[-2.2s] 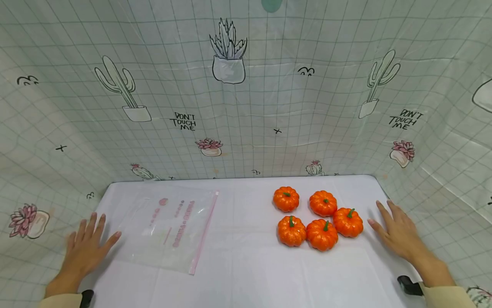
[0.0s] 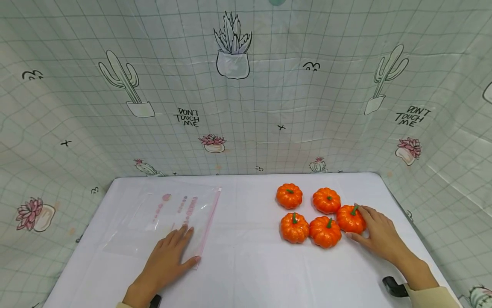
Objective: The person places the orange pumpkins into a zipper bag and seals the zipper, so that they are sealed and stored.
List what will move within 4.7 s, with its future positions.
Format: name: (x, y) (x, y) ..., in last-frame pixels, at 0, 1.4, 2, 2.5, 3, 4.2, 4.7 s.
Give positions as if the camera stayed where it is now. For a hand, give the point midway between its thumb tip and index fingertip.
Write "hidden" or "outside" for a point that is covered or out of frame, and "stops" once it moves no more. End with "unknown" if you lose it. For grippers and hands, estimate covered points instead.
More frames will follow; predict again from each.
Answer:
small orange pumpkin: (351, 220) (351, 220) (351, 220) (352, 221) (357, 217) (287, 231) (250, 239)
left hand: (200, 241) (201, 240) (200, 238) (198, 242) (196, 239) (192, 233) (195, 232)
right hand: (351, 220) (352, 221) (351, 220) (351, 221) (357, 218) (288, 231) (252, 238)

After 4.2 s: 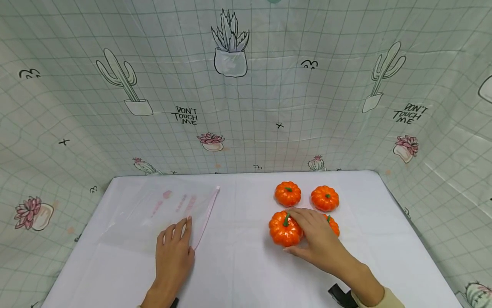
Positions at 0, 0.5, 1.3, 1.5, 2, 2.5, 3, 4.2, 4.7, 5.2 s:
small orange pumpkin: (285, 229) (249, 237) (214, 232) (211, 231) (208, 231) (207, 231) (206, 229) (199, 225) (195, 227) (195, 227)
left hand: (191, 232) (194, 231) (199, 231) (200, 231) (203, 231) (204, 235) (203, 234) (200, 237) stops
right hand: (286, 229) (250, 236) (217, 231) (213, 229) (211, 227) (210, 228) (212, 227) (208, 225) (210, 226) (239, 235)

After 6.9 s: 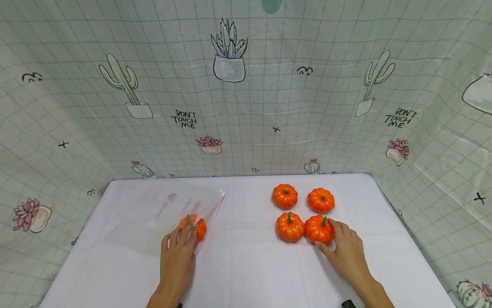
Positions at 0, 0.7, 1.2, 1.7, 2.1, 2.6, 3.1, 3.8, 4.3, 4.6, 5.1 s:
small orange pumpkin: (319, 230) (321, 227) (286, 233) (240, 244) (227, 241) (216, 235) (207, 235) (201, 235) (198, 234) (196, 233) (193, 232)
right hand: (324, 232) (326, 230) (291, 235) (247, 243) (232, 240) (221, 234) (213, 233) (206, 231) (207, 232) (208, 233) (214, 232)

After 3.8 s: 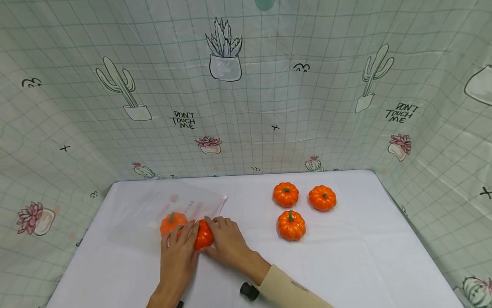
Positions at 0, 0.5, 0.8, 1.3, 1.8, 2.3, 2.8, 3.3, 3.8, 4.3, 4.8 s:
small orange pumpkin: (291, 226) (291, 226) (291, 226) (291, 226) (291, 226) (291, 226) (291, 226) (291, 226) (291, 226) (290, 226) (271, 231)
right hand: (207, 231) (208, 232) (209, 232) (215, 231) (242, 231) (282, 228) (299, 227) (295, 229) (297, 229) (294, 226) (275, 231)

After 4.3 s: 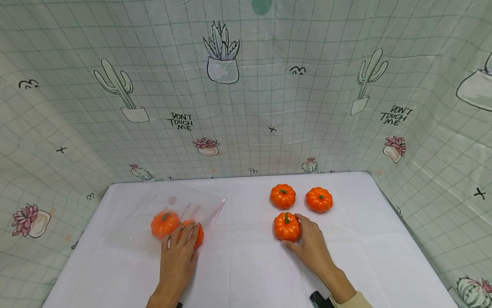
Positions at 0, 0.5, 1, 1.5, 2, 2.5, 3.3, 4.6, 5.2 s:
small orange pumpkin: (287, 228) (268, 232) (244, 234) (221, 238) (211, 240) (204, 236) (201, 235) (189, 230) (188, 231)
right hand: (291, 227) (272, 232) (248, 235) (226, 238) (216, 238) (209, 235) (208, 234) (206, 231) (233, 229)

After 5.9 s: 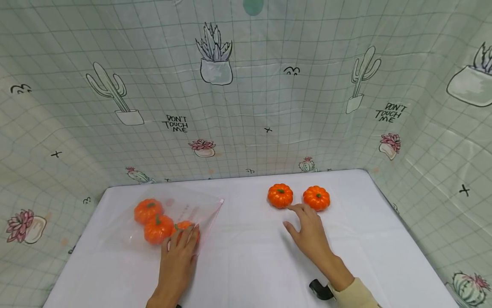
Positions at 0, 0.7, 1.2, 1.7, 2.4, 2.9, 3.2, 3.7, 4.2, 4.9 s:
small orange pumpkin: (316, 198) (316, 198) (315, 199) (316, 198) (315, 200) (295, 202) (270, 214) (237, 227) (219, 227) (209, 218)
right hand: (287, 216) (316, 202) (319, 199) (318, 199) (317, 200) (298, 204) (274, 215) (240, 227) (223, 226) (214, 217)

